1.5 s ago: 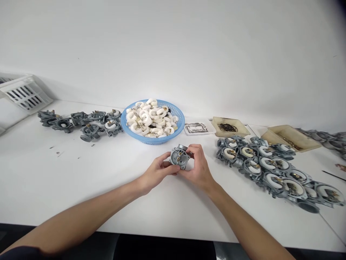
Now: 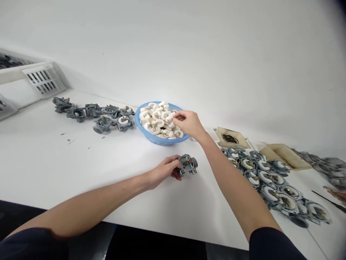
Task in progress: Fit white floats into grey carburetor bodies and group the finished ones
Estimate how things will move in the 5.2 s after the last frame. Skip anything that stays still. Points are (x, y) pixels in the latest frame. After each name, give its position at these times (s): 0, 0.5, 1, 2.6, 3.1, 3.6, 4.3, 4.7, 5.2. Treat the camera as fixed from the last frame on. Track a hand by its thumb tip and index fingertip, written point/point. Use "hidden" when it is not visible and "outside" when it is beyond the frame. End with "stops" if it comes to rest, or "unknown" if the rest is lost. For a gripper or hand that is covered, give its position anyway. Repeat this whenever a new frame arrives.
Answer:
grey carburetor body: (188, 165) (190, 176) (189, 174) (191, 171) (190, 172) stops
white plastic float: (173, 118) (190, 166) (192, 167) (190, 168) stops
left hand: (182, 165)/(186, 166) (184, 172)/(191, 173) (183, 167)/(191, 170) (187, 166)/(188, 170) (185, 166)/(188, 170) (185, 167)/(188, 168) (185, 166)/(185, 171) stops
right hand: (174, 121)/(174, 123) (192, 163)/(187, 162) (189, 174)/(181, 162) unknown

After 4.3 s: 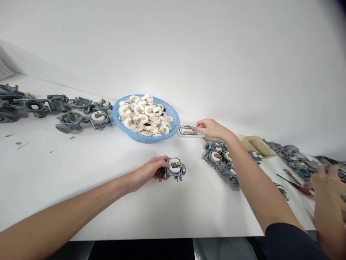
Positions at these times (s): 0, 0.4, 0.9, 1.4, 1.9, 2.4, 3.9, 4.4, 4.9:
grey carburetor body: (175, 170) (174, 170) (173, 170) (175, 167) (179, 173) (179, 175) (178, 169) (182, 174) (180, 171)
white plastic float: (174, 166) (174, 166) (174, 166) (175, 165) (179, 172) (179, 174) (178, 168) (182, 174) (179, 171)
small metal hinge pin: hidden hidden hidden (191, 149) (184, 164) (184, 166) (184, 165) (185, 166) (186, 167)
left hand: (171, 164)/(171, 170) (170, 165)/(171, 170) (170, 165)/(171, 170) (172, 165)/(172, 169) (177, 174)/(179, 174) (177, 175)/(179, 174) (175, 169)/(178, 167) (178, 183)/(183, 170) (177, 171)/(181, 170)
right hand: (194, 129)/(197, 133) (181, 128)/(182, 126) (177, 126)/(179, 123) (190, 145)/(189, 146) (184, 162)/(184, 164) (184, 165)/(184, 168) (184, 171)/(181, 158) (191, 181)/(192, 169) (187, 175)/(184, 163)

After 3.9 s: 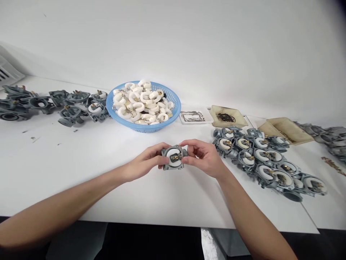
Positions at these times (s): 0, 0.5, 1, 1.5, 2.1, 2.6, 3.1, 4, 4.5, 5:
grey carburetor body: (174, 158) (176, 164) (176, 161) (170, 154) (169, 153) (170, 154) (171, 155) (170, 155) (173, 161) (173, 161)
white plastic float: (174, 157) (176, 164) (175, 160) (170, 152) (168, 150) (170, 152) (170, 154) (170, 155) (173, 161) (173, 160)
small metal hinge pin: (181, 154) (182, 155) (183, 157) (177, 150) (175, 150) (177, 153) (178, 153) (177, 154) (180, 161) (180, 160)
left hand: (170, 158)/(175, 156) (171, 173)/(178, 159) (171, 160)/(177, 159) (166, 152)/(169, 154) (164, 151)/(170, 153) (166, 153)/(171, 153) (167, 155)/(172, 155) (165, 157)/(173, 154) (166, 165)/(172, 160) (165, 165)/(173, 161)
right hand: (181, 160)/(179, 147) (187, 171)/(185, 158) (184, 165)/(181, 151) (177, 158)/(174, 146) (175, 156)/(174, 149) (174, 163)/(175, 149) (178, 159)/(177, 149) (178, 161)/(177, 151) (173, 169)/(172, 152) (176, 170)/(174, 155)

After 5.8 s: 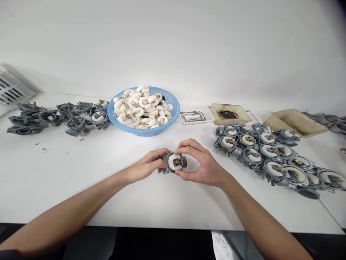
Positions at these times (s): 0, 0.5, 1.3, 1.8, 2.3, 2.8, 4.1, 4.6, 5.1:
left hand: (168, 165)/(175, 164) (168, 162)/(175, 162) (167, 162)/(176, 160) (166, 163)/(177, 160) (164, 160)/(174, 159) (163, 160)/(173, 158) (163, 162)/(173, 160) stops
right hand: (178, 172)/(175, 156) (182, 168)/(177, 154) (184, 165)/(180, 158) (184, 165)/(180, 158) (190, 158)/(185, 150) (209, 148)/(211, 144) (183, 164)/(178, 155) (182, 163)/(177, 159) (183, 162)/(178, 161)

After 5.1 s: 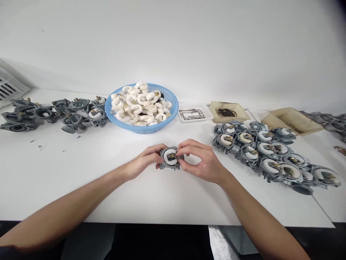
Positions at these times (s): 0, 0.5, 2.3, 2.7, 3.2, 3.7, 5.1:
grey carburetor body: (171, 158) (173, 160) (310, 154) (310, 154) hidden hidden hidden
white plastic float: (170, 157) (172, 159) (312, 151) (312, 151) hidden hidden hidden
left hand: (163, 159)/(172, 158) (164, 161)/(171, 160) (170, 165)/(174, 146) (168, 162)/(173, 159) (168, 168)/(167, 168) unknown
right hand: (181, 159)/(177, 158) (174, 171)/(167, 152) (316, 136)/(322, 139) (184, 153)/(181, 152) (176, 160)/(173, 161) (177, 161)/(172, 159) (178, 162)/(172, 158)

